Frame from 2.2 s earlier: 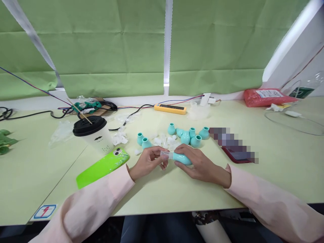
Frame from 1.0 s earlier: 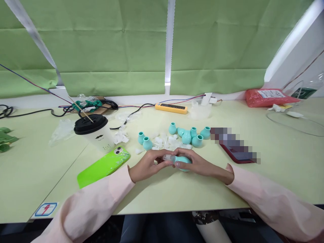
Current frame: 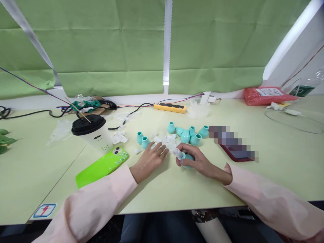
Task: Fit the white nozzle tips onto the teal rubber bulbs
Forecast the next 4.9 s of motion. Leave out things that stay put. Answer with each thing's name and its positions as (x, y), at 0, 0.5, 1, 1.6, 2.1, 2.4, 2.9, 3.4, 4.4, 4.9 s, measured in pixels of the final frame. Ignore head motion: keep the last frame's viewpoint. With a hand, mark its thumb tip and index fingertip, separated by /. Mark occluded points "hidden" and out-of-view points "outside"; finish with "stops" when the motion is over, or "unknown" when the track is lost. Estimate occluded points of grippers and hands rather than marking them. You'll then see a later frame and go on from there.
teal rubber bulb: (187, 161) (187, 161) (184, 159) (183, 162) (184, 162) (184, 162) (184, 163) (148, 116) (137, 128) (137, 128)
clear plastic connector: (181, 156) (179, 157) (175, 154) (173, 158) (175, 159) (174, 160) (174, 161) (141, 111) hidden hidden
white nozzle tip: hidden hidden (168, 150) (167, 156) (169, 158) (168, 159) (167, 158) (136, 108) (135, 118) (135, 118)
left hand: (161, 155)/(167, 152) (164, 156)/(166, 155) (166, 152)/(166, 148) (165, 157)/(169, 153) (167, 161)/(169, 156) (168, 161)/(170, 156) (169, 164)/(171, 155) (140, 112)/(139, 110) (164, 148)/(166, 146) (154, 159)/(157, 160)
right hand: (178, 161)/(178, 158) (176, 162)/(176, 158) (174, 160)/(171, 154) (174, 164)/(171, 156) (174, 165)/(171, 159) (174, 165)/(171, 163) (173, 165)/(171, 167) (180, 153)/(179, 139) (176, 153)/(171, 144) (173, 156)/(170, 151)

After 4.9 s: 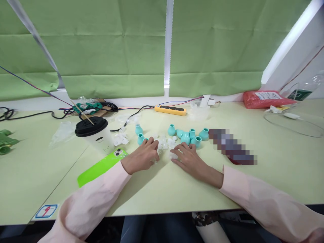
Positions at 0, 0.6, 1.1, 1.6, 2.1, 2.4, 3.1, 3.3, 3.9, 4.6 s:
teal rubber bulb: (146, 142) (146, 142) (146, 142) (146, 142) (146, 142) (146, 142) (146, 142) (146, 142) (147, 146) (161, 164)
clear plastic connector: (174, 155) (173, 158) (173, 161) (174, 163) (173, 163) (173, 161) (172, 161) (177, 154) (177, 152) (179, 153)
left hand: (155, 161)/(158, 162) (166, 160)/(167, 160) (168, 162)/(169, 160) (170, 168)/(166, 166) (171, 165)/(170, 164) (174, 159)/(172, 165) (175, 163)/(173, 164) (165, 152)/(165, 146) (149, 145)/(146, 143) (167, 151)/(171, 151)
right hand: (173, 158)/(171, 153) (173, 157)/(169, 155) (173, 157)/(168, 159) (173, 156)/(174, 167) (174, 157)/(172, 165) (175, 159)/(175, 162) (176, 161)/(172, 158) (179, 154)/(177, 152) (177, 154)/(174, 145) (180, 155)/(185, 151)

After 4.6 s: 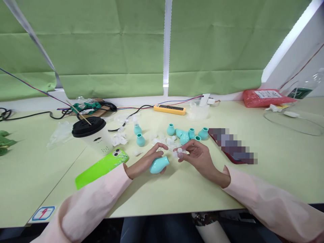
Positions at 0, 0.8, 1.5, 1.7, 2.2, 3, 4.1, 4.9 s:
teal rubber bulb: (159, 165) (160, 160) (160, 161) (162, 163) (166, 161) (183, 166) (184, 166) (183, 169)
clear plastic connector: (178, 153) (173, 161) (173, 161) (174, 161) (179, 152) (176, 158) (172, 162) (171, 166)
left hand: (165, 151)/(170, 151) (170, 170)/(167, 160) (172, 170)/(167, 160) (171, 169)/(169, 161) (173, 170)/(168, 150) (146, 151)/(144, 156) (164, 163)/(165, 157) (164, 170)/(166, 166)
right hand: (179, 155)/(184, 151) (177, 167)/(174, 160) (174, 168)/(176, 162) (173, 165)/(176, 162) (176, 157)/(174, 153) (176, 161)/(174, 156) (176, 167)/(171, 160) (175, 171)/(169, 163)

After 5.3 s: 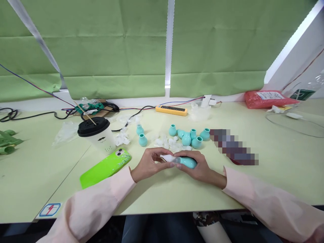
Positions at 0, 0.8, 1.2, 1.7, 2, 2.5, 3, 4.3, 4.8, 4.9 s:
teal rubber bulb: (188, 162) (135, 137) (135, 141) stops
white nozzle tip: (168, 158) (131, 126) (131, 129) stops
left hand: (174, 164)/(173, 155) (136, 129)/(134, 122) (135, 131)/(132, 120) (149, 141)/(152, 137) (162, 152)/(165, 146) (165, 151)/(164, 151) (169, 150)/(170, 150) (175, 161)/(176, 153) stops
right hand: (177, 166)/(174, 156) (181, 161)/(180, 147) (179, 158)/(172, 155) (178, 154)/(172, 151) (176, 158)/(170, 150) (178, 160)/(171, 159) (176, 157)/(174, 151) (176, 157)/(177, 151) (177, 158)/(177, 152) (177, 160)/(177, 153)

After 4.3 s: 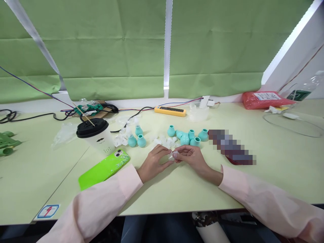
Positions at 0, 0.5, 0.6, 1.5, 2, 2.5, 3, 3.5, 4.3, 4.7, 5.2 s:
teal rubber bulb: (195, 142) (195, 142) (195, 142) (195, 142) (195, 142) (195, 142) (195, 142) (197, 143) (156, 159) (159, 158) (159, 158)
clear plastic connector: (174, 155) (173, 155) (173, 155) (173, 154) (179, 148) (177, 150) (177, 160) (181, 182) (178, 158) (175, 159) (173, 160)
left hand: (173, 161)/(174, 154) (171, 160)/(174, 151) (171, 160)/(175, 153) (171, 160)/(174, 151) (158, 146)/(157, 142) (156, 155)/(156, 153) (174, 144)/(178, 137) (198, 146)/(197, 139) (160, 150)/(163, 154) (168, 165)/(167, 160) (169, 167)/(170, 160)
right hand: (174, 157)/(175, 151) (175, 159)/(175, 152) (174, 160)/(175, 153) (175, 160)/(176, 152) (179, 148)/(175, 142) (177, 149)/(175, 148) (177, 164)/(174, 159) (188, 192)/(177, 183) (179, 165)/(177, 157) (177, 163)/(175, 155) (177, 165)/(173, 158)

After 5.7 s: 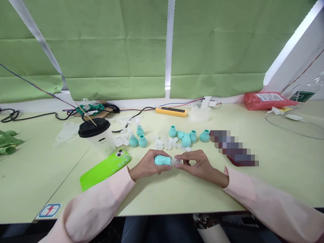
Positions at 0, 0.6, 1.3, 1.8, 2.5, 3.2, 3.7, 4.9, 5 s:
teal rubber bulb: (162, 160) (162, 158) (151, 149) (154, 150) (159, 157) (160, 160) (159, 159) (164, 175) (166, 176)
clear plastic connector: (176, 162) (176, 157) (162, 144) (164, 148) (170, 156) (171, 160) (171, 159) (174, 164) (175, 164)
white nozzle tip: hidden hidden hidden (188, 150) (187, 147) (177, 158) stops
left hand: (173, 168)/(172, 163) (173, 162)/(173, 155) (164, 149)/(159, 145) (165, 151)/(163, 147) (170, 160)/(168, 155) (171, 164)/(172, 160) (172, 163)/(173, 157) (174, 161)/(179, 169) (175, 162)/(181, 167)
right hand: (177, 167)/(174, 159) (177, 160)/(173, 150) (181, 151)/(181, 147) (182, 151)/(181, 145) (188, 151)/(183, 145) (182, 164)/(180, 157) (180, 163)/(177, 155) (180, 151)/(178, 156) (179, 152)/(178, 155)

